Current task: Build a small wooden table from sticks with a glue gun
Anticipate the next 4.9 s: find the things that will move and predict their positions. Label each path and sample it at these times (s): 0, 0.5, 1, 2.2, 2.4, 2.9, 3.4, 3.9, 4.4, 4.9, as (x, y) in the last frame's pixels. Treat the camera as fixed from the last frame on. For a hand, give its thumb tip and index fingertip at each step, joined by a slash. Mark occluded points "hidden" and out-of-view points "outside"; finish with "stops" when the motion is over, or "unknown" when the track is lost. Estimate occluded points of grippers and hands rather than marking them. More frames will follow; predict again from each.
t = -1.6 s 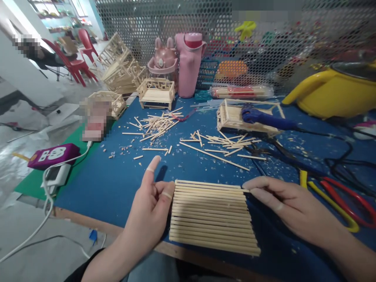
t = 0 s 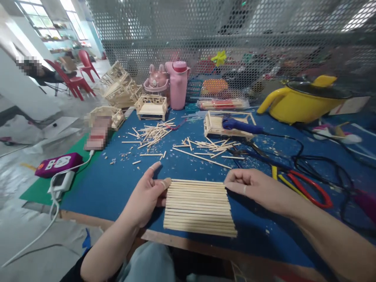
thin wooden stick: (198, 182) (198, 182) (199, 182) (198, 181) (198, 179) (228, 192) (231, 153) (266, 142) (283, 155) (255, 122)
cutting pliers with dark blue handles: (258, 156) (258, 156) (258, 156) (258, 156) (258, 156) (258, 156) (253, 161) (286, 126) (318, 151) (252, 155)
left hand: (175, 177)/(162, 163) (176, 175)/(166, 163) (177, 176)/(164, 163) (165, 175)/(157, 161) (170, 171)/(163, 149) (212, 197)/(209, 201) (214, 153)/(206, 165) (248, 145)/(231, 165) (262, 154)/(242, 175) (241, 133)/(226, 153)
right hand: (223, 186)/(230, 191) (224, 187)/(234, 192) (225, 188)/(233, 192) (231, 184)/(235, 194) (233, 180)/(234, 190) (239, 198)/(232, 206) (256, 171)/(258, 176) (319, 135)/(312, 158) (301, 199)/(250, 130) (267, 183)/(251, 143)

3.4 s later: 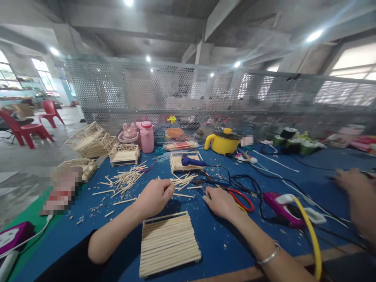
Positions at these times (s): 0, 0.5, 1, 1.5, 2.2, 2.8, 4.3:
thin wooden stick: (181, 185) (193, 175) (198, 181) (185, 165) (193, 167) (193, 171) (164, 216)
cutting pliers with dark blue handles: (205, 186) (206, 162) (215, 175) (197, 183) (197, 185) (197, 187) (195, 192)
left hand: (171, 187)/(167, 197) (185, 178)/(180, 194) (190, 183)/(185, 199) (180, 172)/(176, 186) (184, 178)/(180, 192) (184, 176)/(177, 191) (135, 219)/(138, 217)
right hand: (205, 194)/(208, 198) (209, 169)/(215, 180) (205, 203)/(183, 170) (205, 201)/(192, 175) (208, 200)/(194, 179) (201, 198)/(193, 178) (184, 211)/(180, 214)

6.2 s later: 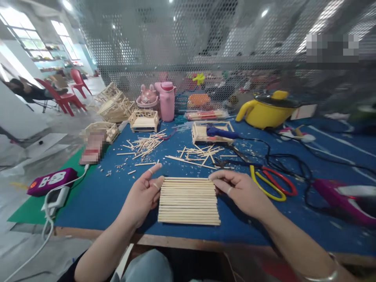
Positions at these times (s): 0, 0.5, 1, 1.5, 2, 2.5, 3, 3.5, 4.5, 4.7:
wooden stick table with slatted top: (188, 201) (191, 212) (189, 212) (189, 214) (190, 212) (190, 214) (194, 216) (171, 186) stops
thin wooden stick: (187, 179) (191, 194) (189, 196) (189, 198) (190, 197) (190, 194) (194, 198) hidden hidden hidden
left hand: (167, 175)/(162, 165) (161, 199)/(158, 175) (162, 204)/(156, 181) (162, 204)/(157, 183) (157, 202)/(155, 183) (165, 196)/(155, 181) (176, 196)/(172, 191) (184, 165)/(186, 159) (185, 146)/(184, 143) (177, 157)/(169, 148)
right hand: (212, 180)/(208, 182) (227, 198)/(221, 193) (222, 198)/(219, 194) (224, 202)/(219, 200) (224, 200)/(220, 197) (222, 196)/(219, 193) (220, 202)/(219, 195) (196, 222)/(196, 212) (233, 175)/(225, 168) (241, 149)/(239, 122)

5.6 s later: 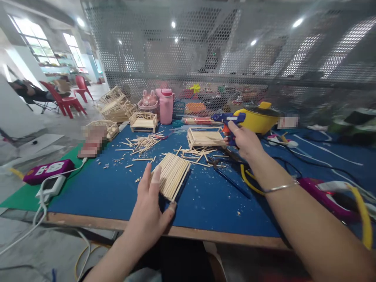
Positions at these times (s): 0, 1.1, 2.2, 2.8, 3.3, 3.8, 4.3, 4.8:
wooden stick table with slatted top: (172, 175) (183, 168) (182, 166) (173, 172) (171, 168) stops
thin wooden stick: hidden hidden hidden hidden (172, 181) (176, 184) (169, 198) (122, 178)
blue hot glue gun: (229, 119) (228, 154) (210, 149) (206, 152) (211, 149) (201, 156) (200, 153) (217, 153)
left hand: (168, 199)/(159, 166) (187, 178)/(181, 179) (180, 175)/(183, 179) (162, 201)/(151, 178) (165, 203)/(160, 190) (164, 188)/(162, 193) (150, 203)/(155, 209) (117, 188)/(117, 199)
right hand: (227, 123)/(221, 131) (230, 159)/(228, 158) (202, 161)/(201, 158) (199, 163)/(199, 159) (203, 160)/(202, 158) (199, 171)/(194, 168) (198, 169)/(194, 167) (218, 160)/(212, 163)

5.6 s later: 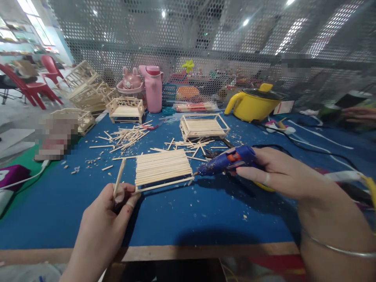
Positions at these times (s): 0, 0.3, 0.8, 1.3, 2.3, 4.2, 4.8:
thin wooden stick: (120, 176) (122, 177) (125, 176) (125, 169) (123, 168) hidden (152, 204)
blue hot glue gun: (229, 161) (229, 160) (236, 153) (183, 176) (187, 177) (205, 123) (202, 124)
right hand: (234, 169)/(226, 168) (234, 169)/(226, 166) (240, 162)/(232, 159) (184, 190)/(173, 177) (186, 190)/(177, 176) (212, 121)/(208, 121) (209, 122)/(201, 125)

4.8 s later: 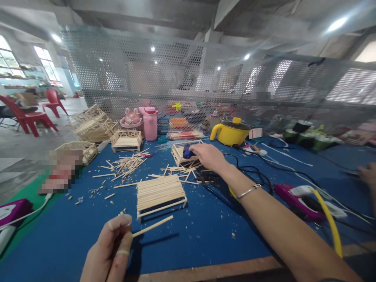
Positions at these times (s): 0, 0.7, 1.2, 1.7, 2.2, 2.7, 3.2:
thin wooden stick: (152, 226) (165, 210) (163, 211) (161, 213) (161, 207) (159, 206) (162, 207)
left hand: (127, 235)/(128, 221) (143, 226)/(138, 205) (141, 216)/(133, 196) (131, 228)/(119, 207) (129, 215)/(116, 198) (133, 214)/(115, 195) (138, 210)/(119, 191)
right hand: (195, 151)/(189, 153) (191, 183)/(189, 182) (187, 204)/(183, 206) (184, 206)/(180, 207) (182, 201)/(180, 202) (180, 201)/(178, 202) (187, 193)/(181, 187)

